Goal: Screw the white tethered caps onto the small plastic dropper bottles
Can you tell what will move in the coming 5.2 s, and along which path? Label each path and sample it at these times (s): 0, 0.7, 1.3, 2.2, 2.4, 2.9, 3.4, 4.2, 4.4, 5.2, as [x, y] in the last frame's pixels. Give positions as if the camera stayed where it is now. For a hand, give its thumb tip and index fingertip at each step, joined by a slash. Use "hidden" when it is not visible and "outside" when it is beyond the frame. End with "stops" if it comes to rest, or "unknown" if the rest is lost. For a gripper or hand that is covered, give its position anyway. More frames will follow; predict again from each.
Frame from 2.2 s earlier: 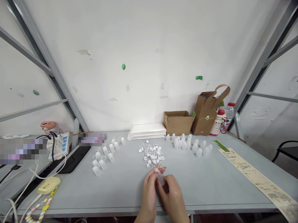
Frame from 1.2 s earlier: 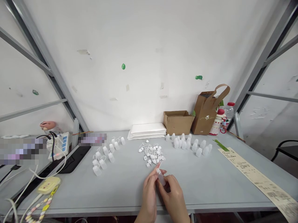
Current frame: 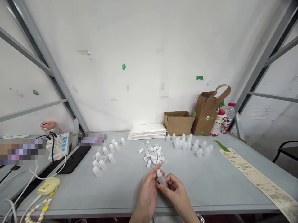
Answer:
small translucent dropper bottle: [162, 180] [159, 174] [165, 171] [161, 175] [159, 176] [158, 177] [158, 178] [158, 178] [159, 177] [160, 175]
white tethered cap: [159, 173] [156, 168] [163, 164] [159, 168] [156, 169] stops
left hand: [157, 172]/[162, 164] [161, 173]/[158, 162] [151, 167]/[148, 162] [156, 169]/[156, 168] [154, 168]/[153, 167] [154, 167]/[155, 163] [156, 167]/[157, 167] [156, 168]/[155, 167] [156, 167]/[154, 170] [154, 167]/[154, 167]
right hand: [158, 183]/[164, 187] [159, 181]/[157, 177] [163, 176]/[164, 174] [159, 179]/[162, 180] [159, 182]/[162, 182] [157, 184]/[159, 183] [157, 184]/[158, 182] [159, 183]/[158, 181] [160, 183]/[159, 181] [162, 176]/[159, 173]

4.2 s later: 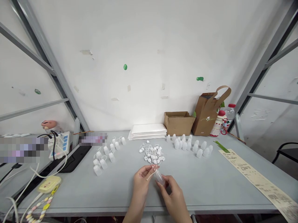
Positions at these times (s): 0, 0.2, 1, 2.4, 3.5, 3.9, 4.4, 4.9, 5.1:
white tethered cap: [156, 171] [157, 172] [156, 171] [155, 171] [156, 171] [157, 167] [156, 170] [152, 174] [151, 176]
left hand: [157, 167]/[156, 167] [157, 167]/[155, 169] [154, 167]/[155, 166] [154, 167]/[155, 167] [156, 168]/[156, 169] [158, 175]/[158, 173] [158, 178]/[157, 184] [143, 164]/[144, 159] [145, 166]/[147, 160]
right hand: [159, 182]/[159, 180] [160, 182]/[159, 181] [162, 175]/[159, 173] [161, 176]/[159, 172] [160, 178]/[159, 182] [164, 176]/[161, 180] [161, 178]/[162, 181] [159, 183]/[161, 185] [158, 185]/[159, 187]

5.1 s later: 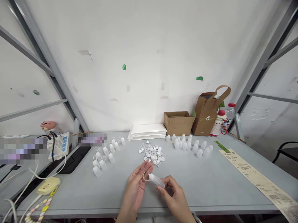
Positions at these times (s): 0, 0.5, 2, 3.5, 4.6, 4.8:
small translucent dropper bottle: [157, 181] [157, 181] [157, 183] [158, 183] [123, 143] [124, 145]
white tethered cap: [151, 177] [151, 176] [150, 178] [152, 177] [122, 139] [123, 140]
left hand: [145, 167]/[147, 161] [147, 166]/[149, 164] [146, 169]/[148, 168] [152, 169]/[156, 172] [126, 178]/[126, 168] [126, 178]/[126, 168]
right hand: [158, 186]/[159, 187] [158, 186]/[159, 188] [157, 187]/[159, 190] [158, 186]/[159, 190] [125, 146]/[126, 142] [131, 144]/[133, 140]

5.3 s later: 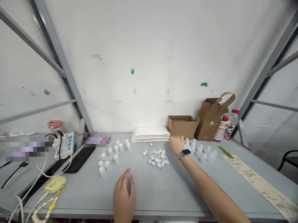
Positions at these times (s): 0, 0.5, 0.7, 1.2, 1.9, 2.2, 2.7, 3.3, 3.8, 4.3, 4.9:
small translucent dropper bottle: [172, 155] [172, 174] [171, 176] [166, 181] [167, 180] [162, 183] stops
white tethered cap: hidden hidden hidden hidden [147, 157] [147, 158] [149, 158] [159, 174] [160, 175] stops
left hand: [132, 179]/[131, 170] [132, 179]/[131, 171] [132, 179]/[131, 171] [149, 165]/[156, 159] [150, 156]/[152, 157] [152, 155]/[152, 157] [153, 158]/[154, 159] [155, 173]/[160, 170] [157, 175]/[162, 171] [162, 177]/[164, 173] [164, 176]/[162, 172]

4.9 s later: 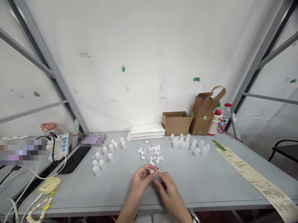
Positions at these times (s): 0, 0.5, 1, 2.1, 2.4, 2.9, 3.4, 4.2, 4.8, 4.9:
right hand: [156, 180]/[152, 174] [156, 180]/[152, 174] [157, 180]/[156, 179] [158, 180]/[155, 174] [158, 180]/[157, 179] [159, 181]/[156, 178] [160, 181]/[156, 174] [160, 180]/[157, 178] [157, 180]/[157, 180] [157, 180]/[157, 182]

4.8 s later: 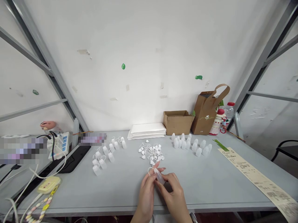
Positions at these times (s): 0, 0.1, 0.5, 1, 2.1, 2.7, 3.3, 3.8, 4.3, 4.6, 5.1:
small translucent dropper bottle: [159, 177] [159, 177] [161, 176] [162, 177] [158, 177] [160, 178] [159, 178] [160, 177] [160, 177] [162, 175] [168, 171]
white tethered cap: [156, 170] [156, 170] [158, 169] [159, 171] [155, 171] [156, 172] [156, 171] [156, 171] [158, 170] [160, 168] [167, 164]
left hand: [156, 173]/[160, 164] [156, 173]/[160, 166] [156, 171]/[161, 168] [156, 173]/[161, 171] [159, 172]/[160, 169] [157, 173]/[159, 165] [154, 172]/[160, 165] [155, 172]/[160, 169] [155, 172]/[160, 166] [153, 167]/[158, 167] [151, 164]/[155, 160]
right hand: [159, 180]/[158, 181] [158, 181]/[158, 182] [160, 179]/[158, 181] [161, 181]/[159, 184] [159, 181]/[156, 179] [159, 180]/[159, 182] [158, 181]/[160, 184] [158, 181]/[161, 185] [158, 181]/[161, 184] [160, 179]/[162, 180] [165, 174]/[166, 175]

